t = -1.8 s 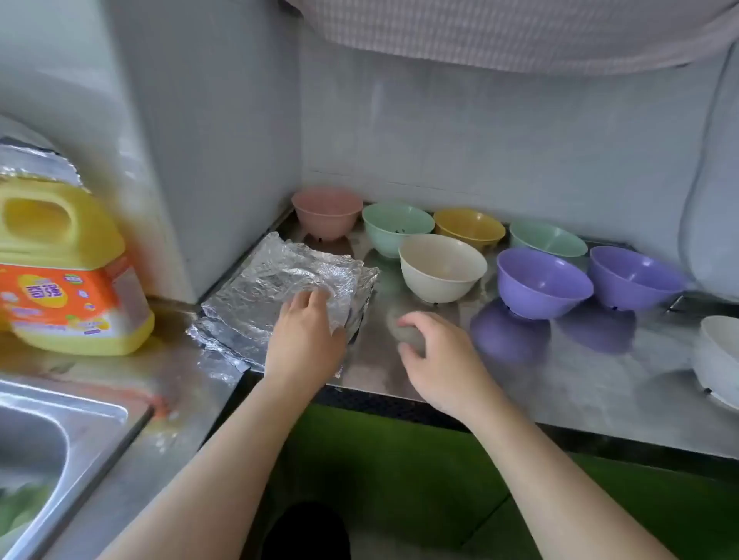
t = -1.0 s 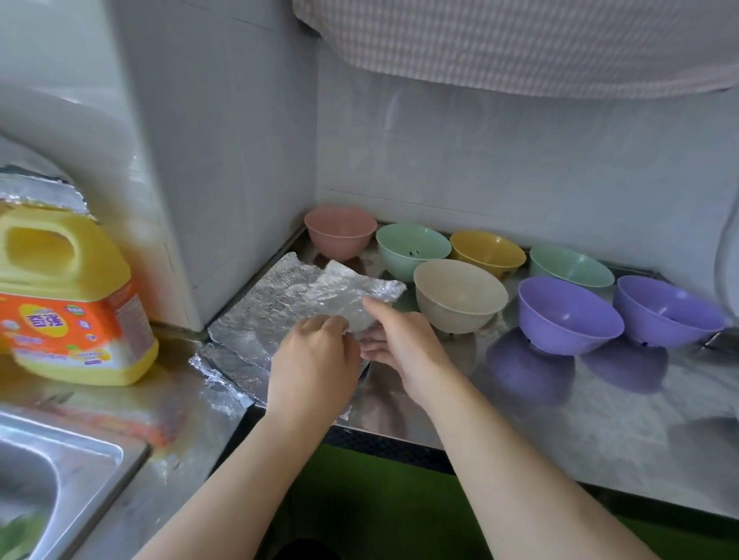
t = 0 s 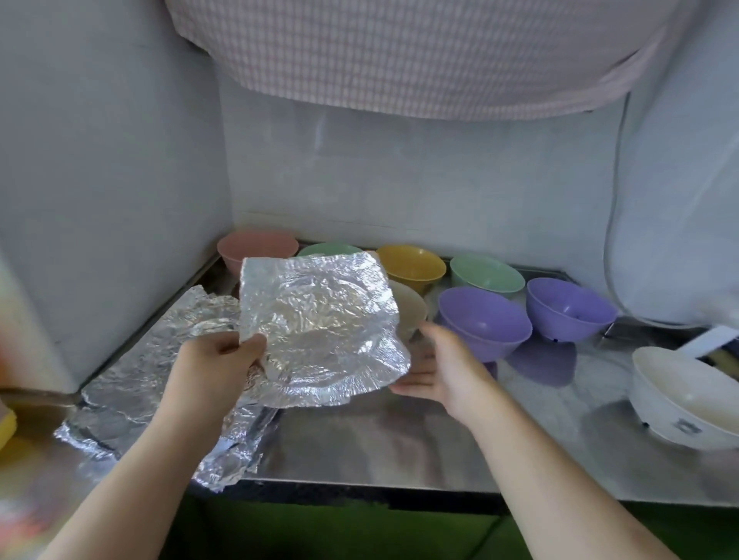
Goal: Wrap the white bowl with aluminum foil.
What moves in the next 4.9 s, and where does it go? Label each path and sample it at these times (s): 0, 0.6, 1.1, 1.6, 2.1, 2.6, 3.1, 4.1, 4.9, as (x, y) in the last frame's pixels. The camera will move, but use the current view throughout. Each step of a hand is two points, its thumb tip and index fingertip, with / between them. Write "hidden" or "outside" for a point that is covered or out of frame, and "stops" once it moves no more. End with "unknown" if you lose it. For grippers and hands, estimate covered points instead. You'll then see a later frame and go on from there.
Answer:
aluminum foil sheet: (321, 329) (359, 326) (435, 368) (417, 370) (406, 371) (427, 362) (427, 364) (426, 410) (419, 388)
small white bowl: (409, 309) (454, 350) hidden hidden hidden hidden hidden hidden hidden
left hand: (260, 335)/(253, 368) (300, 325)/(282, 356) (365, 352)/(347, 386) (372, 341)/(354, 370) (374, 337)/(358, 370) (435, 357)/(422, 331) (431, 360)/(413, 328) (419, 372)/(404, 336) (435, 404)/(397, 344)
right hand: (412, 323)/(404, 344) (450, 372)/(436, 381) (533, 377)/(522, 398) (434, 357)/(434, 328) (410, 373)/(425, 324) (420, 377)/(424, 323) (434, 367)/(437, 323) (433, 354)/(427, 330) (425, 356)/(419, 334)

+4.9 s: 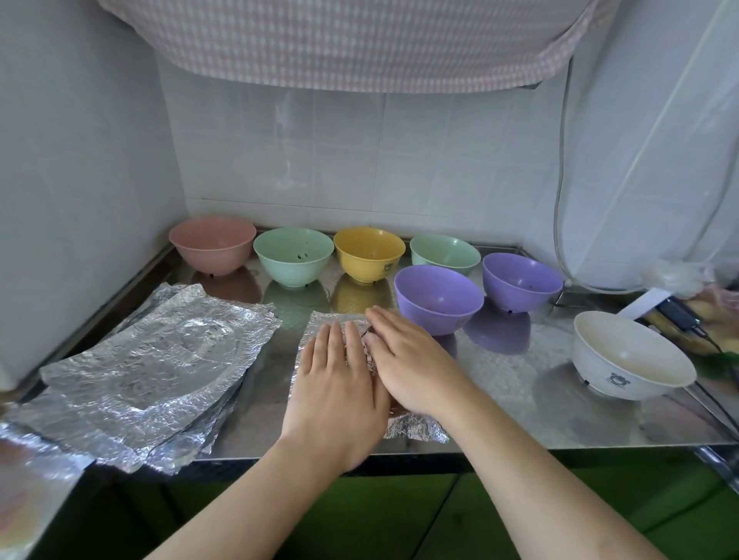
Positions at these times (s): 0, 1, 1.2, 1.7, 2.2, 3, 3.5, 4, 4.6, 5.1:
aluminum foil sheet: (369, 360) (373, 368) (371, 370) (376, 377) (369, 365) (373, 366) (371, 365) (369, 362) (375, 357) (374, 357)
left hand: (380, 373)/(348, 320) (347, 347)/(340, 362) (351, 355)/(340, 357) (348, 340)/(347, 350) (390, 381)/(334, 316) (398, 431)/(324, 315) (376, 421)/(322, 317) (410, 419)/(312, 313) (407, 436)/(327, 308) (408, 402)/(333, 305)
right hand: (375, 330)/(372, 310) (385, 351)/(397, 320) (381, 338)/(384, 326) (381, 327)/(373, 318) (371, 351)/(392, 314) (390, 435)/(399, 343) (394, 423)/(409, 338) (374, 433)/(413, 318) (390, 414)/(403, 325) (397, 339)/(397, 299)

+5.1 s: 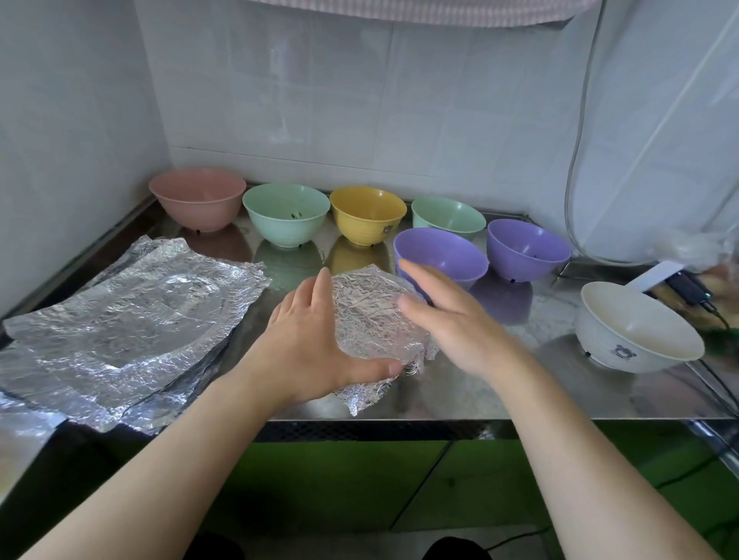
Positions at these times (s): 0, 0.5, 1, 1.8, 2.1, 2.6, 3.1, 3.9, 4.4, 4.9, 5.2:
aluminum foil sheet: (369, 320) (369, 313) (366, 313) (367, 312) (363, 314) (357, 312) (355, 311) stops
left hand: (406, 367)/(327, 263) (398, 375)/(329, 262) (401, 379)/(333, 257) (394, 370)/(316, 265) (381, 377)/(310, 265) (390, 359)/(314, 253) (406, 346)/(294, 261) (405, 350)/(297, 257) (379, 368)/(300, 256) (397, 363)/(298, 263) (387, 362)/(291, 261)
right hand: (396, 302)/(397, 259) (377, 369)/(401, 281) (386, 303)/(402, 261) (384, 370)/(396, 284) (370, 377)/(396, 279) (381, 310)/(397, 271) (380, 335)/(396, 281) (385, 279)/(390, 264) (393, 303)/(387, 283) (368, 352)/(394, 279) (352, 360)/(422, 279)

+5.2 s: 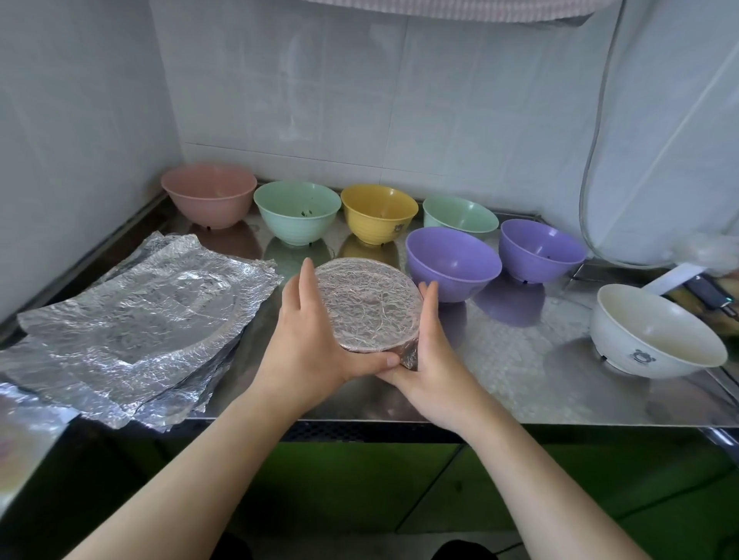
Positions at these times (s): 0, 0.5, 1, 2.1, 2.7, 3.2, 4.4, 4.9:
left hand: (402, 363)/(305, 259) (408, 334)/(312, 248) (394, 351)/(316, 258) (417, 357)/(318, 258) (419, 361)/(319, 255) (407, 373)/(322, 256) (404, 370)/(319, 250) (394, 372)/(319, 254)
right hand: (366, 360)/(437, 279) (388, 269)/(384, 242) (383, 272)/(385, 261) (426, 295)/(418, 288) (396, 344)/(412, 280) (391, 363)/(413, 277) (403, 363)/(420, 282) (376, 275)/(375, 260)

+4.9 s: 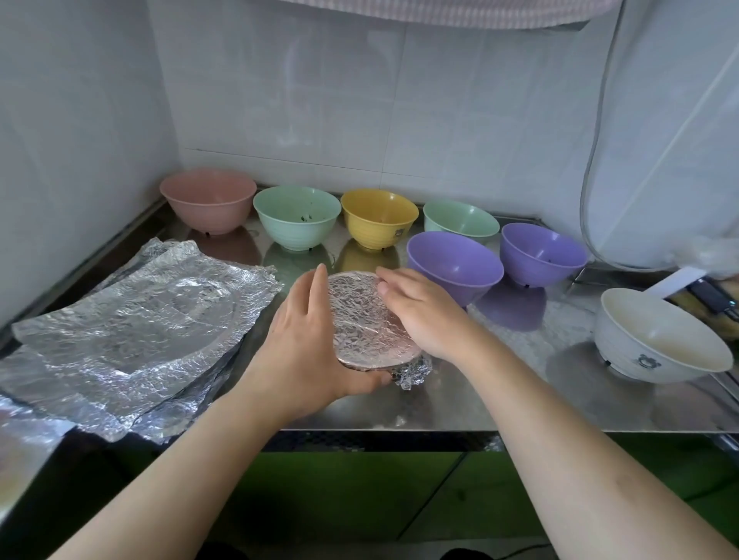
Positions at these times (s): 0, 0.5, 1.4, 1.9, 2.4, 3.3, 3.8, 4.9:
left hand: (397, 380)/(320, 261) (388, 393)/(317, 263) (365, 370)/(309, 267) (371, 380)/(314, 265) (370, 376)/(318, 260) (388, 390)/(321, 258) (395, 391)/(323, 259) (396, 328)/(327, 255)
right hand: (378, 281)/(376, 266) (386, 372)/(402, 295) (384, 366)/(409, 279) (379, 370)/(416, 281) (381, 372)/(416, 279) (379, 373)/(412, 274) (386, 376)/(414, 279) (393, 281)/(400, 259)

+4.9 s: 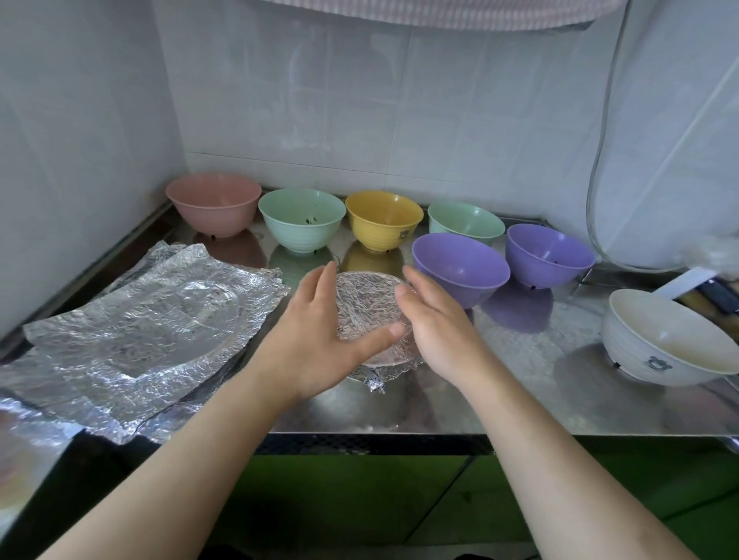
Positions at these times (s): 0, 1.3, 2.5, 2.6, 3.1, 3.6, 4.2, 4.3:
left hand: (402, 331)/(333, 257) (383, 385)/(328, 266) (393, 390)/(327, 265) (394, 394)/(324, 262) (337, 284)/(321, 271) (306, 279)/(317, 280) (309, 271)/(320, 307) (326, 275)/(333, 281)
right hand: (399, 283)/(405, 261) (392, 369)/(422, 287) (381, 386)/(426, 292) (384, 373)/(427, 290) (425, 293)/(403, 303) (444, 289)/(427, 308) (428, 272)/(417, 295) (427, 264)/(420, 287)

